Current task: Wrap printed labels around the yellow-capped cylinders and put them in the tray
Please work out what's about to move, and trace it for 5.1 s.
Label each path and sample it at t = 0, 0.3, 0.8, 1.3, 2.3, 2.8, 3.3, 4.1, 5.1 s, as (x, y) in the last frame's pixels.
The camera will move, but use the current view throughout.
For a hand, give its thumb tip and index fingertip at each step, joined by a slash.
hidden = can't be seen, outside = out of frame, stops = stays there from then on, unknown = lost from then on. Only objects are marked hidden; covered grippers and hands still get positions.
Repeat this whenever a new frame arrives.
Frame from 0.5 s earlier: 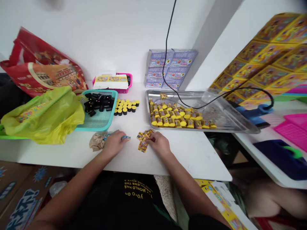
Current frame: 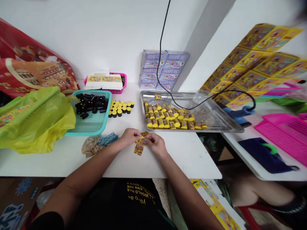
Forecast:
yellow-capped cylinder: (129, 110) (129, 110) (129, 110) (129, 110) (136, 125) (134, 124) (132, 125) (130, 126) (133, 123)
printed yellow label: (144, 135) (143, 138) (140, 132) (129, 123) (131, 128) (129, 128) (129, 127) (128, 131) (131, 126)
left hand: (142, 138)/(140, 139) (139, 135)/(138, 138) (138, 132)/(138, 132) (132, 125)/(127, 128) (136, 130)/(132, 128) (135, 129)/(132, 127) (134, 127)/(129, 127) (130, 125)/(130, 127) (127, 118)/(128, 122)
right hand: (144, 139)/(146, 139) (145, 136)/(146, 137) (140, 134)/(141, 136) (128, 112)/(128, 108) (136, 122)/(139, 121) (133, 122)/(138, 122) (133, 123)/(136, 124) (133, 125)/(132, 123) (134, 124)/(136, 122)

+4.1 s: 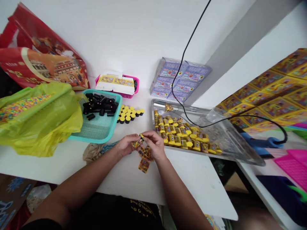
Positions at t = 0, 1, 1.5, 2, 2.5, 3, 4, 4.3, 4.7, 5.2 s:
printed yellow label: (136, 144) (142, 139) (136, 136) (135, 137) (138, 138) (137, 135) (137, 133) (136, 133) (137, 137) (138, 135)
left hand: (140, 137)/(139, 139) (138, 130)/(137, 134) (137, 129)/(137, 134) (138, 132)/(136, 134) (138, 134)/(139, 136) (140, 135)/(139, 133) (137, 131)/(139, 134) stops
right hand: (143, 139)/(143, 136) (145, 138)/(147, 136) (139, 139)/(140, 134) (141, 138)/(139, 133) (137, 140)/(140, 131) (141, 138)/(141, 134) (140, 138)/(137, 134) (141, 138)/(138, 136) (139, 139)/(137, 135) (142, 137)/(140, 135)

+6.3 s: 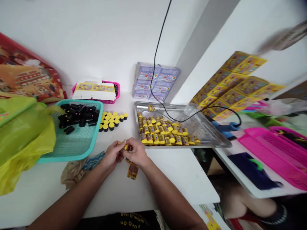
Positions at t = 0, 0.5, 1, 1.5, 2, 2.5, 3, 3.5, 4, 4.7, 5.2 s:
yellow-capped cylinder: (127, 147) (147, 109) hidden hidden hidden hidden hidden hidden hidden hidden hidden
yellow-capped cylinder: (126, 116) (126, 116) (126, 116) (126, 116) (126, 116) (126, 116) (128, 117) (130, 143) (128, 142) (125, 142) (123, 141)
printed yellow label: hidden hidden hidden (136, 156) (136, 154) (123, 146) (123, 143) (124, 145) (124, 146) (121, 150) (120, 149)
left hand: (126, 141)/(123, 147) (124, 139)/(122, 144) (126, 145)/(121, 151) (135, 155)/(132, 156) (136, 152)/(131, 155) (125, 142)/(121, 147) (125, 145)/(121, 145) (127, 148)/(125, 146) (127, 147)/(124, 146) (124, 144)/(122, 145) (121, 142)/(120, 144)
right hand: (123, 151)/(124, 147) (145, 114)/(149, 111) (147, 117)/(148, 119) (146, 139)/(148, 144) (137, 149)/(138, 149) (130, 136)/(130, 137) (128, 119)/(128, 115) (129, 143)/(128, 141) (125, 143)/(126, 141) (125, 142)/(124, 142) (126, 142)/(123, 135)

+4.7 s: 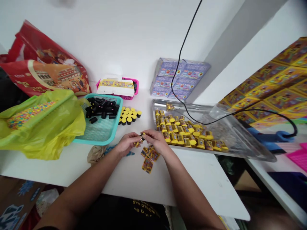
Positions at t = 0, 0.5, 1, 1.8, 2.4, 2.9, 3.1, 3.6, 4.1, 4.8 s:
yellow-capped cylinder: (142, 136) (141, 135) (139, 134) (143, 134) (136, 134) (135, 135) stops
printed yellow label: (138, 143) (138, 142) (137, 141) (140, 136) (135, 131) stops
left hand: (141, 137)/(139, 139) (139, 135)/(137, 138) (139, 134)/(139, 132) (135, 129)/(136, 134) (134, 130)/(137, 130) (135, 129)/(136, 132) stops
right hand: (142, 136)/(141, 136) (143, 136)/(141, 129) (140, 137)/(139, 131) (142, 136)/(145, 133) (139, 139)/(137, 133) (137, 140)/(135, 132) (138, 139)/(134, 134) (137, 140)/(137, 131) (138, 139)/(135, 134) (137, 139)/(135, 134)

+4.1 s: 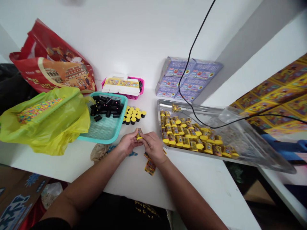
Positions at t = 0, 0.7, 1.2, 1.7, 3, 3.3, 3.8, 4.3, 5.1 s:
yellow-capped cylinder: (139, 135) (140, 136) (139, 135) (140, 136) (141, 138) (142, 138) (141, 140) (143, 137) (173, 106)
left hand: (138, 129)/(142, 133) (140, 130)/(141, 134) (139, 130)/(140, 134) (140, 130)/(141, 135) (141, 131)/(141, 135) (142, 133)/(142, 135) (142, 132)/(143, 138) (141, 131)/(142, 138) (146, 138)/(142, 145)
right hand: (142, 139)/(139, 134) (141, 139)/(139, 134) (142, 139)/(140, 134) (143, 138)/(141, 134) (144, 137)/(140, 135) (144, 137)/(142, 138) (142, 138)/(140, 137) (147, 135)/(145, 135) (172, 109)/(175, 108)

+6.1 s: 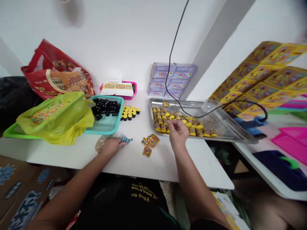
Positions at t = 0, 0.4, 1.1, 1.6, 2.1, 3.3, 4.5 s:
yellow-capped cylinder: (138, 111) (138, 111) (138, 111) (138, 111) hidden (146, 131) (146, 131)
printed yellow label: (147, 151) (146, 150) (145, 127) (135, 128) (136, 128) (139, 130) (141, 133)
left hand: (128, 145)/(122, 145) (146, 150)/(142, 149) (143, 129)/(142, 128) (137, 125)/(135, 130) (139, 128)/(136, 132) (141, 131)/(136, 133) (144, 135)/(141, 135)
right hand: (170, 123)/(169, 125) (166, 128)/(165, 131) (144, 126)/(148, 130) (143, 115)/(141, 111) unknown

